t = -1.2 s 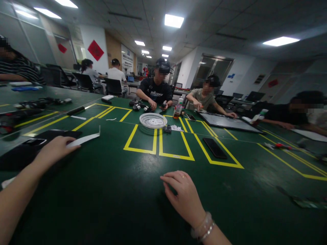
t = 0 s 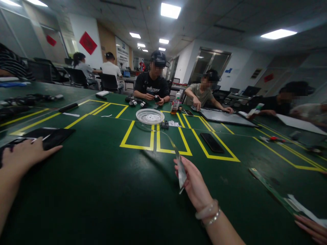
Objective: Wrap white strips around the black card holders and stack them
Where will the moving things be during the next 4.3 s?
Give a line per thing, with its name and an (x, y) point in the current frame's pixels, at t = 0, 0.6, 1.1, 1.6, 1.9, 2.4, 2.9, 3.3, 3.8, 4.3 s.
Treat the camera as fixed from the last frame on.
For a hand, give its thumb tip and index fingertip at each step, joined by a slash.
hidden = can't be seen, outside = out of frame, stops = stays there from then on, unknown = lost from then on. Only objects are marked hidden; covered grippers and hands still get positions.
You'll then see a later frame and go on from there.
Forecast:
black rectangular plastic holder: (33, 142) (81, 137) (144, 178) (140, 175) (140, 176) (140, 177) (123, 155) (50, 140) (24, 143) (23, 149)
white flat ribbon strip: (173, 145) (176, 140) (168, 135) (131, 182) (129, 184) (128, 184) (114, 163) (56, 140) (35, 146) (82, 146)
left hand: (62, 147)/(52, 153) (90, 148)/(87, 136) (133, 205)/(145, 177) (134, 187)/(144, 186) (133, 199)/(143, 189) (135, 204)/(146, 171) (122, 172)/(127, 153) (71, 138)/(54, 135) (59, 143)/(35, 146) (94, 148)/(97, 141)
right hand: (182, 158)/(179, 156) (184, 157)/(181, 155) (179, 159)/(177, 154) (156, 192)/(149, 188) (156, 194)/(149, 190) (158, 185)/(151, 180) (163, 181)/(156, 176) (162, 184)/(156, 179) (161, 185)/(156, 181) (160, 187)/(153, 178)

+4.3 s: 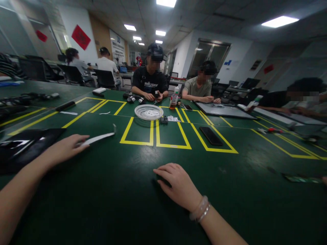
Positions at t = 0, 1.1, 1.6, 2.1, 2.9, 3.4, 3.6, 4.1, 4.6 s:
black rectangular plastic holder: (23, 148) hidden (137, 172) (138, 172) (129, 160) (45, 135) (41, 138) (31, 144) (32, 147)
white flat ribbon strip: (82, 144) (146, 152) (168, 129) (131, 178) (122, 167) (49, 141) (47, 142) (42, 146) (109, 149)
right hand: (161, 180)/(154, 171) (165, 167)/(163, 156) (177, 155)/(176, 146) (158, 186)/(151, 182) (163, 176)/(155, 170) (162, 178)/(154, 173) (161, 179)/(154, 173) (161, 178)/(154, 174) (157, 184)/(151, 169)

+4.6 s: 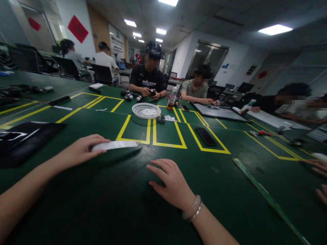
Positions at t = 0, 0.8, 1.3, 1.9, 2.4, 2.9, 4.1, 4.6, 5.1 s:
black rectangular plastic holder: (23, 142) (21, 138) (72, 151) (136, 168) (135, 167) (136, 167) (49, 131) (35, 135) (20, 141)
white flat ribbon strip: (105, 146) (161, 142) (176, 143) (161, 128) (125, 172) (120, 174) (53, 135) (49, 137) (44, 139)
left hand: (105, 149)/(110, 142) (54, 139)/(44, 142) unknown
right hand: (153, 182)/(147, 167) (174, 153)/(171, 151) (175, 152)/(176, 147) (164, 161)/(164, 148) (156, 182)/(144, 177) (152, 184)/(142, 176) (156, 177)/(150, 172) stops

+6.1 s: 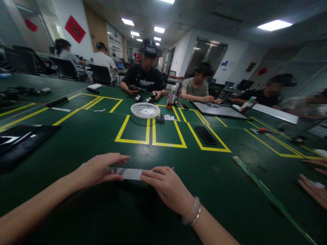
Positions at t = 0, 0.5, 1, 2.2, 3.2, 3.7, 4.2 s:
black rectangular plastic holder: (18, 144) (30, 142) (41, 139) (136, 169) stops
white flat ribbon strip: (129, 174) (145, 156) (146, 156) (161, 143) (127, 175) stops
right hand: (154, 183)/(139, 177) (164, 172)/(153, 167) (163, 172)/(152, 162) (163, 164)/(166, 145) (153, 181)/(148, 177) (154, 179)/(148, 172) (154, 179)/(149, 174)

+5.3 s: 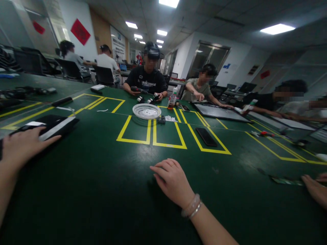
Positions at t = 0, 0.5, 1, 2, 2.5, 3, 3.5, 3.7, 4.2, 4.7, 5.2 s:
black rectangular plastic holder: (38, 132) (31, 136) (24, 140) (24, 140) (60, 149) (97, 157) (134, 166) stops
white flat ribbon strip: (42, 137) (41, 138) (41, 139) (133, 159) (144, 151) (155, 141) (168, 137) (158, 140) (130, 167) (128, 171) (127, 171)
right hand: (157, 174)/(150, 168) (157, 174)/(150, 169) (156, 175)/(150, 169) (155, 175)/(154, 168) (160, 164)/(159, 161) (171, 154)/(171, 149) (178, 152)/(179, 146) (172, 155)/(172, 147) (156, 174)/(148, 170) (160, 177)/(146, 172) (156, 179)/(146, 173)

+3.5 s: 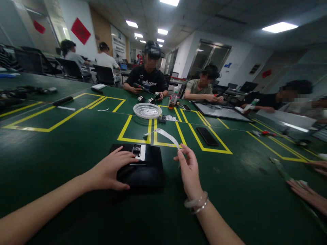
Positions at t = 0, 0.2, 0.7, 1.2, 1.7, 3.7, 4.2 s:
black rectangular plastic holder: (136, 165) (138, 166) (137, 165) (137, 165) (137, 166) (26, 140) (26, 140)
white flat ribbon strip: (170, 137) (159, 139) (131, 166) (130, 171) (128, 171) (41, 138) (126, 163)
left hand: (127, 185)/(138, 160) (129, 189)/(140, 161) (123, 167)/(136, 164) (121, 174)/(135, 172) (127, 187)/(139, 165) (58, 139)/(46, 148) (121, 165)/(130, 155)
right hand: (180, 151)/(180, 145) (174, 154)/(173, 147) (157, 173)/(149, 169) (162, 176)/(148, 171) (157, 178)/(147, 173) (155, 176)/(153, 177) (153, 182)/(151, 175)

